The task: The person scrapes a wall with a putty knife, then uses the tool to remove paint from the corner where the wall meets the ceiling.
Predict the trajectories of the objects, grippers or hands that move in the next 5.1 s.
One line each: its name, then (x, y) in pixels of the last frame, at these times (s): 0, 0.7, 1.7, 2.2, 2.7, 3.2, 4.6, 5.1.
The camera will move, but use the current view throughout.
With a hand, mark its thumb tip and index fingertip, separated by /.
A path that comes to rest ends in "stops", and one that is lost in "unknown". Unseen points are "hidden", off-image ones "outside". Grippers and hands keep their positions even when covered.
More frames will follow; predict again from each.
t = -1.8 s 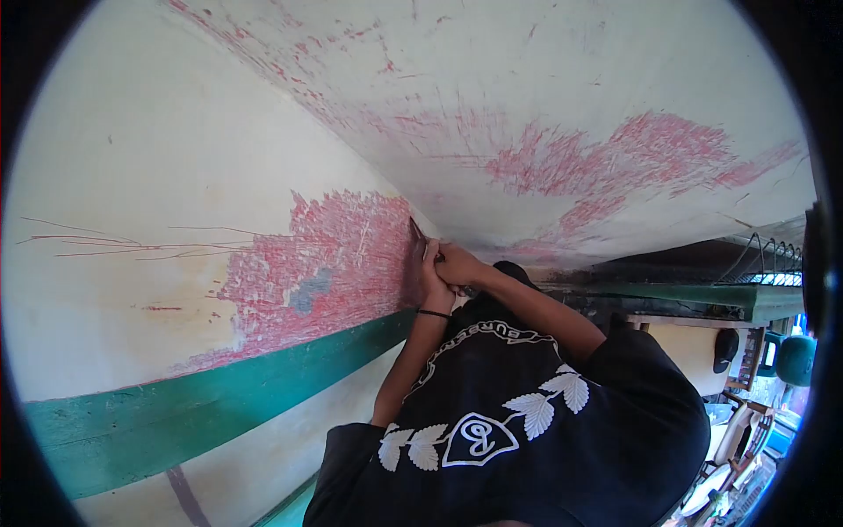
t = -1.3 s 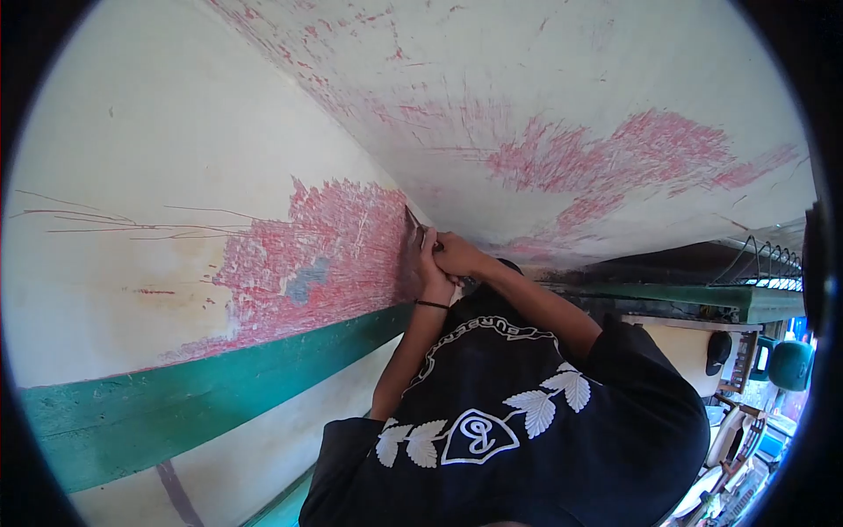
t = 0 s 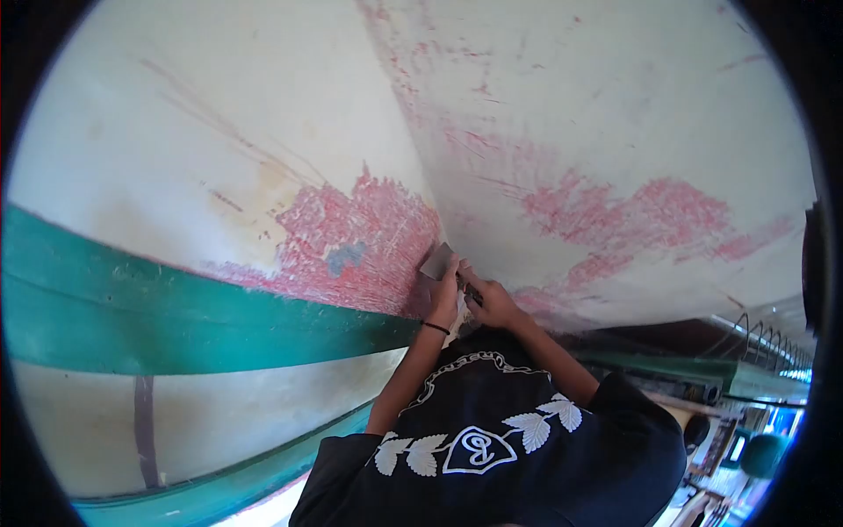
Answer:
metal putty knife with black and orange handle: (443, 265) (433, 234) (438, 232) (436, 233) (438, 233) (442, 238) (435, 227) (432, 226)
left hand: (453, 256)/(450, 251) (438, 230)/(444, 234) (442, 231)/(446, 232) (442, 232)/(444, 236) (443, 231)/(441, 234) (441, 242)/(445, 246) (434, 227)/(437, 231) (438, 234)/(439, 238)
right hand: (468, 299)/(459, 269) (458, 265)/(452, 230) (463, 265)/(457, 236) (459, 260)/(454, 231) (464, 263)/(457, 235) (466, 264)/(460, 235) (459, 254)/(453, 222) (458, 255)/(451, 221)

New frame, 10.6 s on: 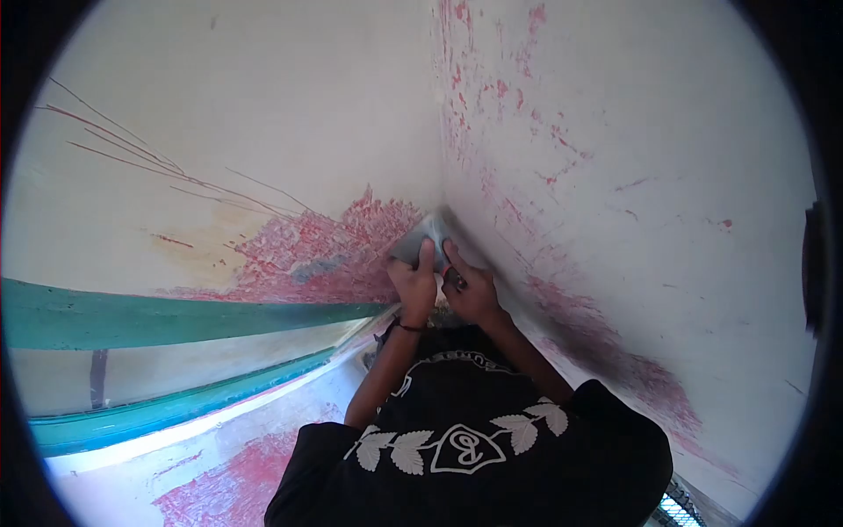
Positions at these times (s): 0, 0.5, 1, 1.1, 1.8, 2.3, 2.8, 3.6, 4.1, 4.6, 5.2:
right hand: (451, 279)/(449, 240) (454, 285)/(451, 247) (453, 283)/(451, 242) (451, 286)/(449, 246) (453, 290)/(450, 251) (447, 283)/(444, 245) (448, 281)/(445, 245) (443, 289)/(438, 250) stops

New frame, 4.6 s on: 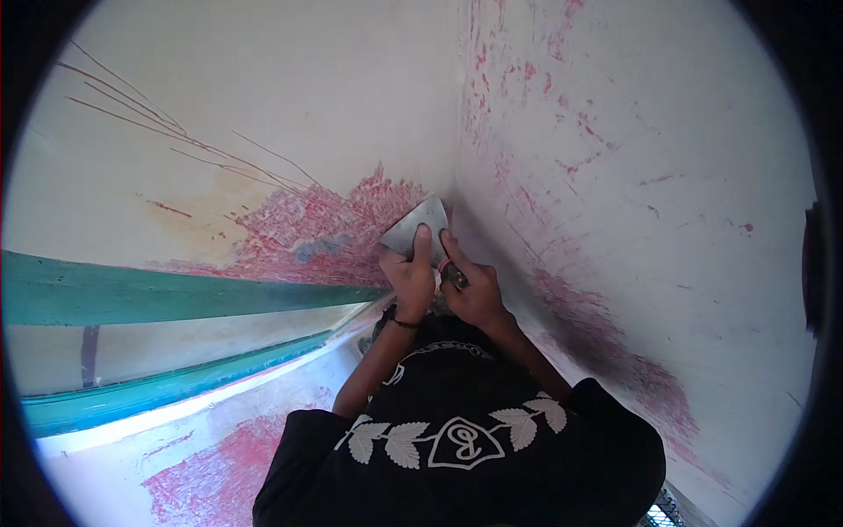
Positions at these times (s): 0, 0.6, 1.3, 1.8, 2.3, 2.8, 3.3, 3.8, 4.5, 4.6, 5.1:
left hand: (425, 229)/(430, 244) (425, 234)/(432, 251) (429, 221)/(436, 216) (427, 224)/(434, 217) (429, 229)/(437, 226) (427, 231)/(437, 231) (425, 232)/(435, 237) (423, 229)/(435, 233) (422, 230)/(432, 231) (420, 226)/(431, 227) (429, 224)/(439, 224)
right hand: (449, 279)/(447, 235) (447, 282)/(447, 239) (444, 283)/(445, 247) (449, 283)/(447, 248) (450, 291)/(447, 254) (450, 294)/(445, 259) (449, 292)/(443, 256) (448, 291)/(443, 255) (451, 293)/(445, 253) (449, 289)/(443, 251) (457, 285)/(452, 246)

